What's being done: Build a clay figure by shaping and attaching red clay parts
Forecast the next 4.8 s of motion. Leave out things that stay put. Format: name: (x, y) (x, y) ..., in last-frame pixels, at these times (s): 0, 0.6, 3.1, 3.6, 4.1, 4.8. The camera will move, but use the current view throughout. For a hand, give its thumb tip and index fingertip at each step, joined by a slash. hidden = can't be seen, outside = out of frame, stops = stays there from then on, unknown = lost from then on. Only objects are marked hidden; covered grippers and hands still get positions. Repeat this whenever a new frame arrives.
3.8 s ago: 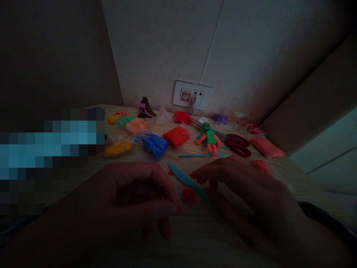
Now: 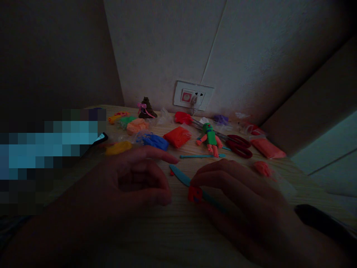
red clay figure with blue dot: (195, 194) (198, 187) (198, 182) (190, 202) (188, 201) (188, 206)
left hand: (180, 196)/(174, 164) (176, 192)/(178, 190) unknown
right hand: (200, 189)/(191, 197) (203, 185)/(196, 191) (206, 179)/(199, 186) (196, 197)/(181, 204) (196, 205)/(185, 207) (193, 201)/(184, 207)

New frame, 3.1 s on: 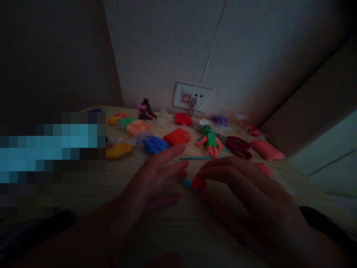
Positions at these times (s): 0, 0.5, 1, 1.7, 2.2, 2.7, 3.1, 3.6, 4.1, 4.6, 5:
red clay figure with blue dot: (199, 184) (192, 205) (189, 204) (190, 209) (190, 211) (190, 211) (189, 213) (184, 215) stops
small red clay strip: hidden hidden hidden hidden hidden hidden hidden hidden (171, 175) (170, 179) (169, 182)
right hand: (208, 181)/(200, 189) (198, 200)/(183, 207) (198, 208)/(186, 211) (195, 205)/(185, 210) (199, 211)/(190, 217) (196, 206)/(185, 216) (195, 209)/(184, 214) (190, 206)/(180, 212) (192, 197)/(187, 186) (208, 179)/(207, 188) (208, 187)/(207, 193)

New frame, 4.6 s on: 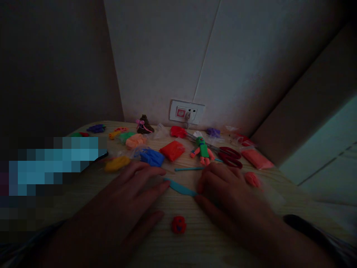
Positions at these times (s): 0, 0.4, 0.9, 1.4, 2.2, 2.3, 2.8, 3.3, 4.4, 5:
blue plastic clay knife: (189, 192) (188, 196) (190, 200) (192, 188) (193, 184) (193, 184) (192, 184) (192, 184) (182, 187) (182, 187)
small red clay strip: (166, 190) (165, 194) (164, 197) hidden hidden hidden hidden (164, 207) hidden (153, 213)
left hand: (154, 204)/(171, 188) (152, 203)/(170, 190) (150, 203)/(163, 201) (156, 212)/(170, 191) (163, 230)/(177, 191) (162, 231)/(174, 193) (158, 226)/(170, 187) (153, 211)/(164, 209) (151, 197)/(154, 215) (131, 176)/(145, 147)
right hand: (202, 189)/(202, 199) (204, 198)/(202, 204) (211, 196)/(208, 204) (211, 183)/(210, 200) (210, 185)/(211, 199) (210, 185)/(210, 200) (209, 184)/(208, 194) (208, 184)/(207, 193) (199, 193)/(187, 200) (199, 193)/(188, 204)

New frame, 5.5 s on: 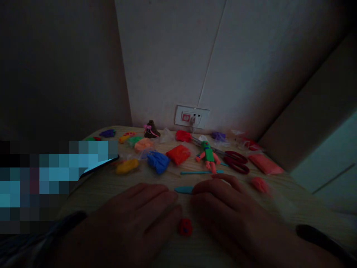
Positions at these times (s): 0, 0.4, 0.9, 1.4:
left hand: (163, 228)/(176, 221) (164, 221)/(173, 229) (159, 211)/(173, 225) (154, 205)/(162, 221)
right hand: (200, 202)/(191, 217) (202, 206)/(195, 222) (198, 208)/(194, 222) (203, 211)/(195, 229)

